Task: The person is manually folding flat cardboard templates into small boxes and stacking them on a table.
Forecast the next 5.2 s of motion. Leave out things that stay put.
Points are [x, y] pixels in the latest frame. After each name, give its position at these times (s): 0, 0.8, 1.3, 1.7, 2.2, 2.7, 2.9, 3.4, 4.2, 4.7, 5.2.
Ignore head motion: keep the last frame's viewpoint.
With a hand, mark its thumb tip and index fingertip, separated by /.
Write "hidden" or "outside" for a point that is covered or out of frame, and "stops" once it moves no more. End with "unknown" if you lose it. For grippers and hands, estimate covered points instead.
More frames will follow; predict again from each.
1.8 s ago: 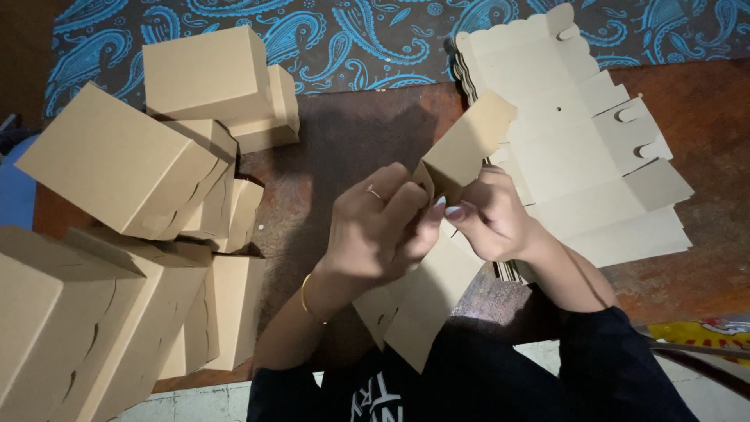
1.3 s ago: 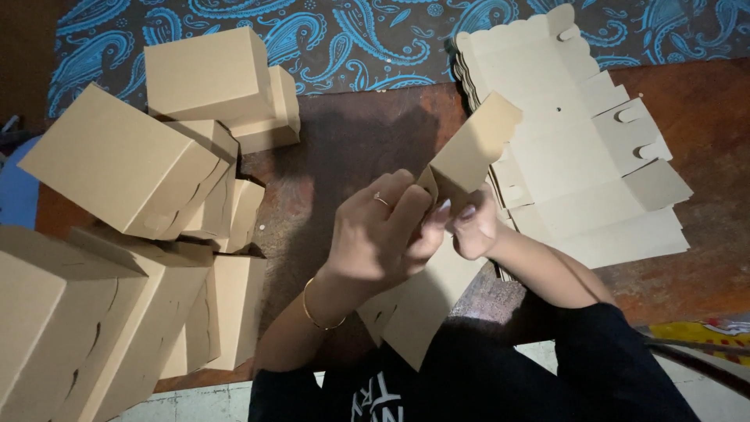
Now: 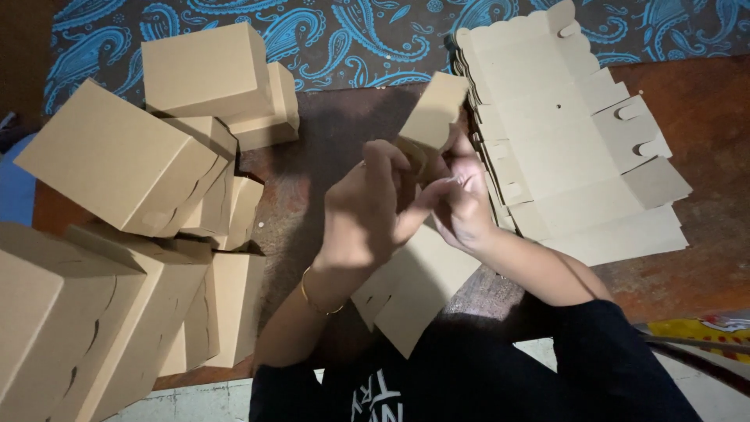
brown cardboard box with scalloped lid: [424, 229] [395, 194] [393, 170] [391, 155] [367, 163] [364, 153] [361, 148] [358, 140] [357, 130] stops
left hand: [442, 180]/[402, 170] [353, 127]/[340, 134] [330, 101]/[321, 102] [356, 105]/[319, 87] [451, 165]/[423, 173] [386, 119]/[383, 137] [397, 124]/[382, 119] [410, 144]/[403, 122] [408, 150]/[406, 126] [410, 153]/[410, 126] [411, 148]/[412, 121]
right hand: [427, 176]/[427, 139] [434, 161]/[421, 144] [450, 141]/[463, 105] [450, 111]/[460, 125] [435, 129]/[436, 146] [447, 136]/[466, 145] [436, 127]/[445, 139] [433, 113]/[433, 119] [423, 126]/[426, 138] [422, 127]/[430, 141] [428, 119]/[430, 129]

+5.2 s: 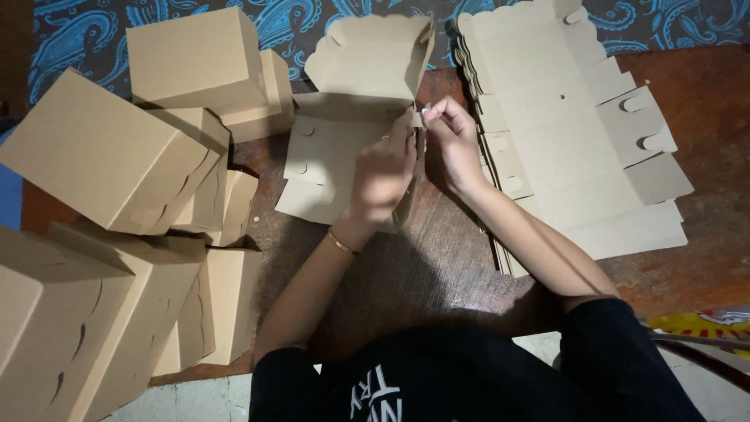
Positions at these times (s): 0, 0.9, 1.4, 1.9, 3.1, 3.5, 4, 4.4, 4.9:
brown cardboard box with scalloped lid: [357, 117] [416, 101] [426, 113] [450, 130] [450, 120] [447, 120] [452, 124] [453, 130] [445, 131]
left hand: [410, 140]/[410, 112] [351, 97]/[325, 65] [345, 110]/[357, 99] [382, 138]/[403, 121] [386, 113]/[387, 135] [394, 117]/[394, 139] [398, 120]/[397, 140] [420, 130]/[403, 149] [416, 137]/[381, 148]
right hand: [427, 109]/[429, 120] [467, 90]/[468, 109] [461, 70]/[472, 75] [437, 110]/[436, 118] [423, 114]/[419, 131] [417, 123]/[410, 133] [422, 126]/[409, 128] [429, 128]/[412, 133] [404, 139]/[407, 142]

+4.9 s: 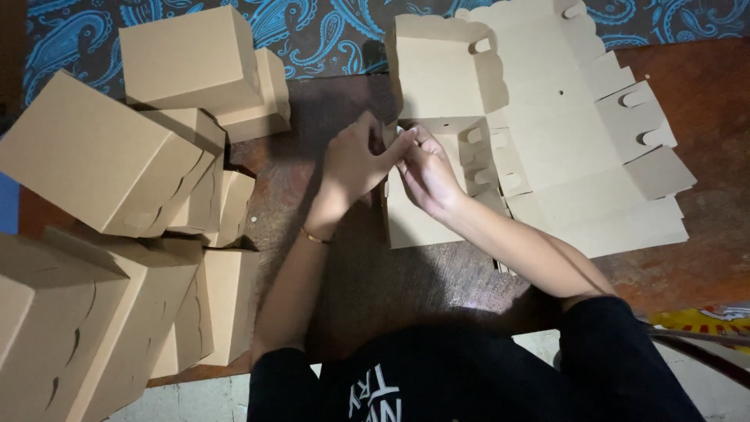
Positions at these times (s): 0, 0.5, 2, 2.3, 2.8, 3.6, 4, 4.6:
brown cardboard box with scalloped lid: [443, 129] [418, 128] [376, 100] [377, 94] [357, 82] stops
left hand: [413, 135]/[379, 147] [370, 131]/[364, 141] [448, 188]/[436, 184] [437, 169]/[429, 177] [406, 124]/[404, 147] [411, 123]/[409, 144] [407, 124]/[407, 140] [394, 129]/[398, 131]
right hand: [402, 137]/[405, 140] [408, 130]/[389, 131] [433, 123]/[438, 130] [435, 111]/[443, 121] [422, 121]/[425, 125] [415, 129]/[416, 133] [414, 131]/[414, 132] [418, 126]/[417, 128]

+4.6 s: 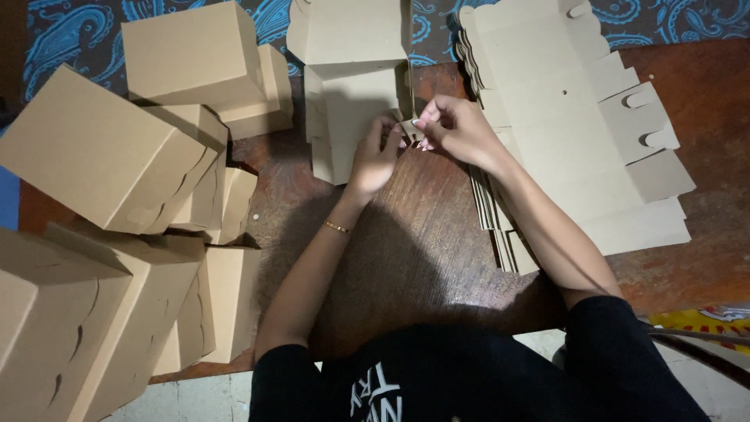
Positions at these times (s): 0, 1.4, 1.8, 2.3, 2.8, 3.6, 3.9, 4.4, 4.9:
brown cardboard box with scalloped lid: [355, 77] [370, 77] [388, 66] [388, 54] [391, 52] [420, 52] [417, 46] [416, 46] [410, 45]
left hand: [397, 126]/[400, 129] [400, 117]/[384, 92] [325, 78]/[314, 69] [361, 94]/[335, 90] [365, 91]/[360, 86] [401, 125]/[392, 133] [391, 118]/[392, 124] [400, 118]/[399, 128] [394, 126]/[390, 138]
right hand: [421, 123]/[419, 126] [423, 122]/[426, 122] [444, 108]/[445, 104] [415, 108]/[436, 95] [398, 148]/[396, 147] [407, 131]/[410, 134] stops

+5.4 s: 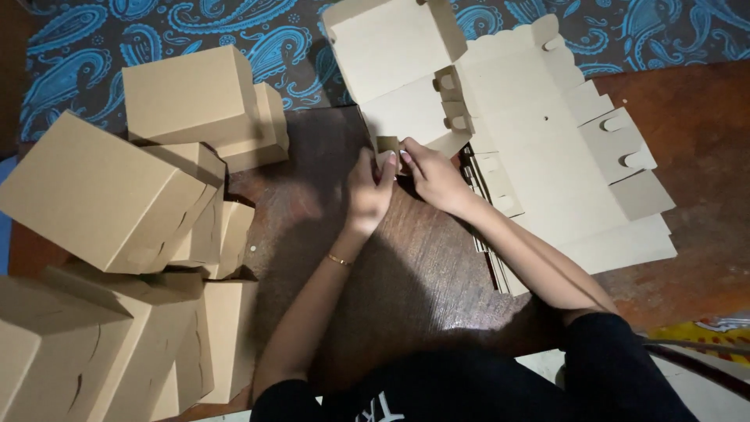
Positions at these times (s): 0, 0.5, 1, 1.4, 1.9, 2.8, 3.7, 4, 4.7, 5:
brown cardboard box with scalloped lid: [402, 82] [403, 81] [409, 83] [408, 85] [410, 89] [396, 109] [394, 158] [405, 162] [396, 224] [394, 230]
left hand: [390, 158]/[380, 169] [392, 159]/[382, 167] [401, 160]/[386, 169] [396, 161]/[386, 166] [391, 162]/[381, 177] [358, 180]/[346, 204] [350, 128]/[335, 121] [378, 156]/[332, 101] [365, 153]/[351, 128] [357, 182]/[371, 143]
right hand: [404, 156]/[403, 158] [401, 153]/[398, 156] [404, 154]/[399, 158] [400, 163]/[394, 154] [399, 164]/[394, 156] [392, 158]/[387, 152] [443, 116]/[435, 103] [449, 106]/[447, 80] [408, 148]/[410, 154] [401, 163]/[399, 162]

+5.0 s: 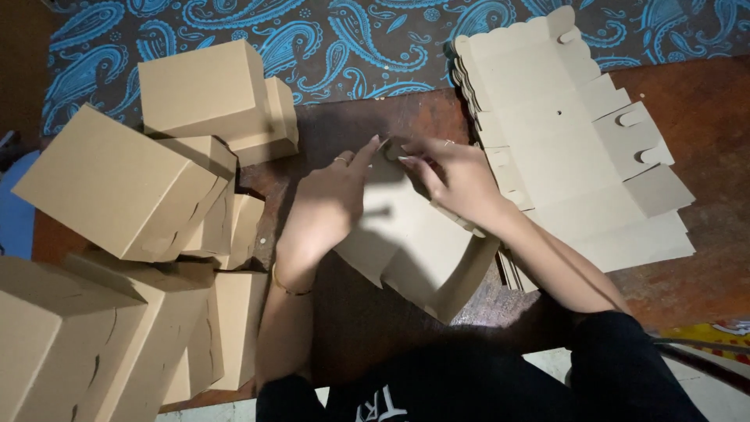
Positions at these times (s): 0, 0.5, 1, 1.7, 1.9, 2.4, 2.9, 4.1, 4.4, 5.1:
brown cardboard box with scalloped lid: [402, 225] [403, 229] [421, 224] [421, 155] [406, 141] [395, 141] stops
left hand: [365, 176]/[379, 138] [363, 182]/[388, 143] [397, 190]/[423, 156] [381, 153]/[339, 77] [371, 144]/[362, 110] [329, 136]/[345, 103] [333, 146]/[349, 113] [342, 147]/[362, 106] [334, 149]/[353, 110] [371, 201]/[356, 117]
right hand: [409, 157]/[407, 157] [413, 163]/[423, 164] [431, 173]/[448, 180] [480, 107]/[496, 127] [462, 100]/[457, 96] [460, 134]/[431, 96] [450, 117]/[445, 95] [442, 136]/[433, 86] [456, 103]/[430, 85] [435, 129]/[433, 85]

